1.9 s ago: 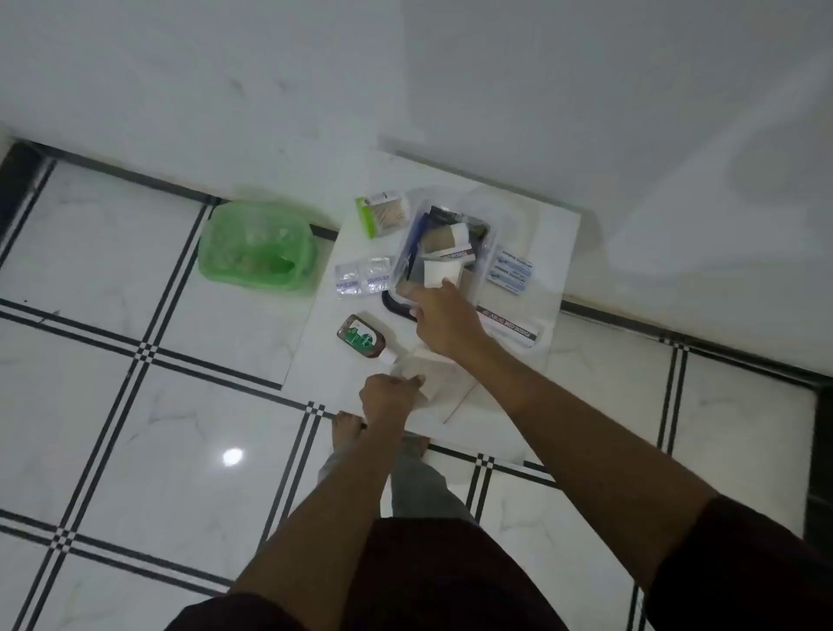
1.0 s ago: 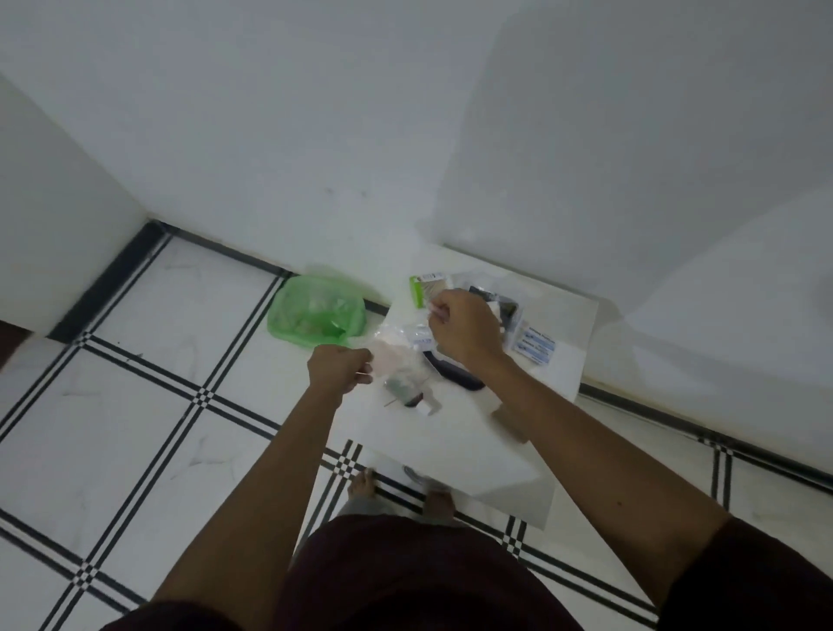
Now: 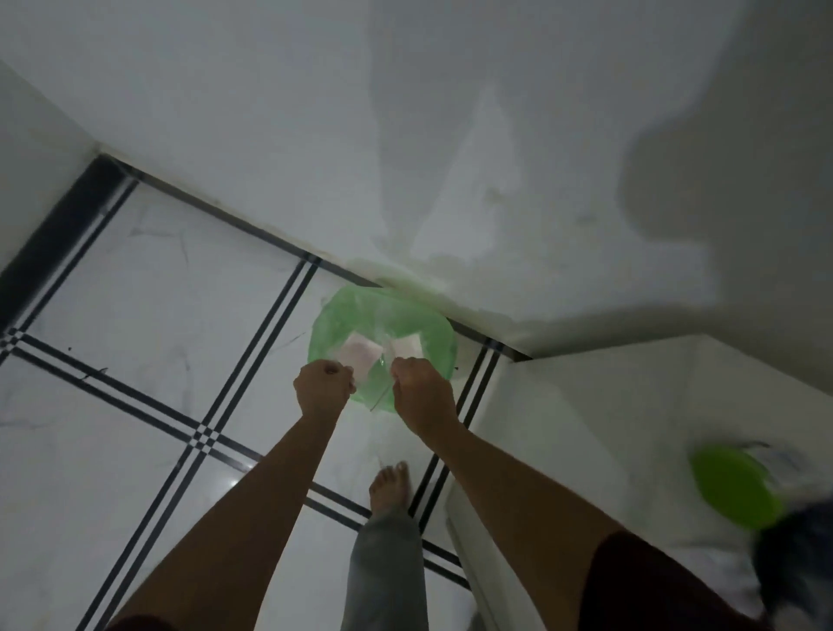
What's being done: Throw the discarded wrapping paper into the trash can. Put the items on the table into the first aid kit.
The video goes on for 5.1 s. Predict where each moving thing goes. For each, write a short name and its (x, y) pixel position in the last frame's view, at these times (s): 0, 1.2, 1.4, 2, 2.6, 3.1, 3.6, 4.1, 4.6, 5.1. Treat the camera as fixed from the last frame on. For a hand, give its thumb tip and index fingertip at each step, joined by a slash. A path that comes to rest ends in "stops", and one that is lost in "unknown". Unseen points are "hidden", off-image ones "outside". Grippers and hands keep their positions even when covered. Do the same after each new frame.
clear jar with green lid: (755, 481) (755, 481) (755, 481) (755, 481) (781, 489) outside outside outside outside outside
left hand: (350, 372)/(353, 380) outside outside outside (774, 529)/(777, 475) outside outside outside outside outside
right hand: (408, 400)/(400, 386) outside outside outside outside outside outside outside outside outside

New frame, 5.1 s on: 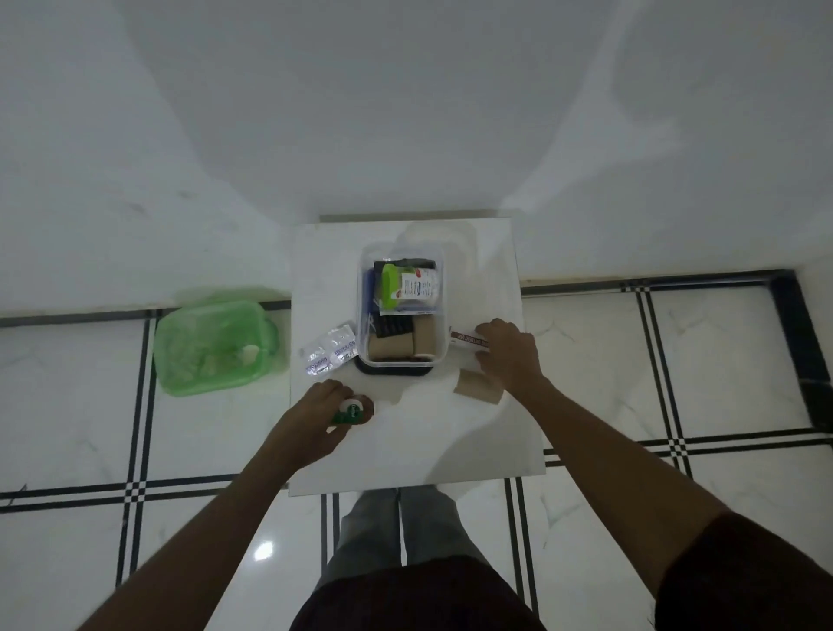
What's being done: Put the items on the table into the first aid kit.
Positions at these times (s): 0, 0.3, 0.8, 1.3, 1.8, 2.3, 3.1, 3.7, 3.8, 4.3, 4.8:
brown bottle with green label: (350, 411) (323, 375) (403, 340) (404, 345) (385, 342) stops
long white box with red stripe: (470, 340) (473, 306) (405, 302) (392, 316) (399, 319) stops
silver blister pack: (329, 349) (329, 349) (332, 349) (334, 350) (336, 350) (338, 346) (328, 291) (374, 274) (369, 280) hidden hidden
tan bandage roll: (478, 386) (478, 386) (478, 386) (478, 386) (470, 379) (466, 381) (396, 343) (406, 338) stops
left hand: (347, 431)/(349, 396) (325, 391)/(318, 355) (392, 356)/(398, 320) (390, 349)/(392, 343) (337, 374)/(328, 345) (335, 376)/(316, 341) (315, 287)/(317, 302) (386, 275)/(376, 293) (368, 270)/(360, 304) (361, 308)/(367, 295) (352, 312)/(358, 300)
right hand: (482, 352)/(479, 337) (478, 323)/(477, 296) (422, 314)/(415, 289) (415, 323)/(408, 321) (464, 387)/(472, 359) (468, 390)/(465, 374) (397, 346)/(400, 339) (415, 333)/(413, 321) (438, 317)/(437, 306) (454, 344)/(446, 351) (437, 323)/(424, 330)

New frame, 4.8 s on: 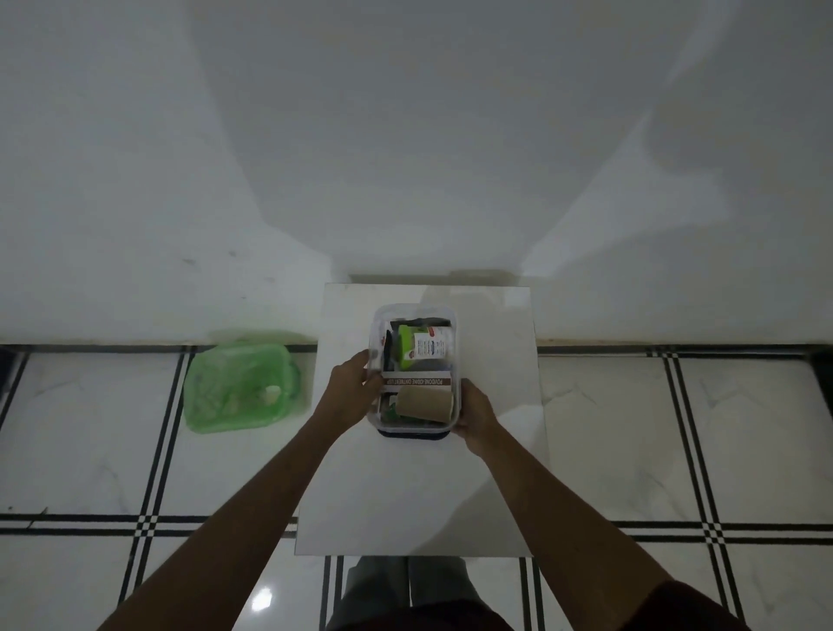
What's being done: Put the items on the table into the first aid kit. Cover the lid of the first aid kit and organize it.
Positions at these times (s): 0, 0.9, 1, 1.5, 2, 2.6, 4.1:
black first aid lid: (418, 433) (414, 367) (409, 378) (400, 383) (397, 379) (399, 377) (393, 365)
clear plastic first aid box: (415, 371) (376, 375) (368, 377) (406, 383) (403, 379) stops
left hand: (372, 374)/(379, 361) (369, 385)/(373, 367) (360, 381)/(363, 358) (371, 384)/(363, 373) (369, 399)/(360, 394) (370, 414)/(365, 418) (380, 354)/(360, 318)
right hand: (453, 388)/(439, 394) (385, 372)/(395, 387) (369, 377)/(379, 385) (449, 388)/(457, 392) (437, 402)/(449, 399) (432, 408)/(444, 418) (398, 361)/(429, 321)

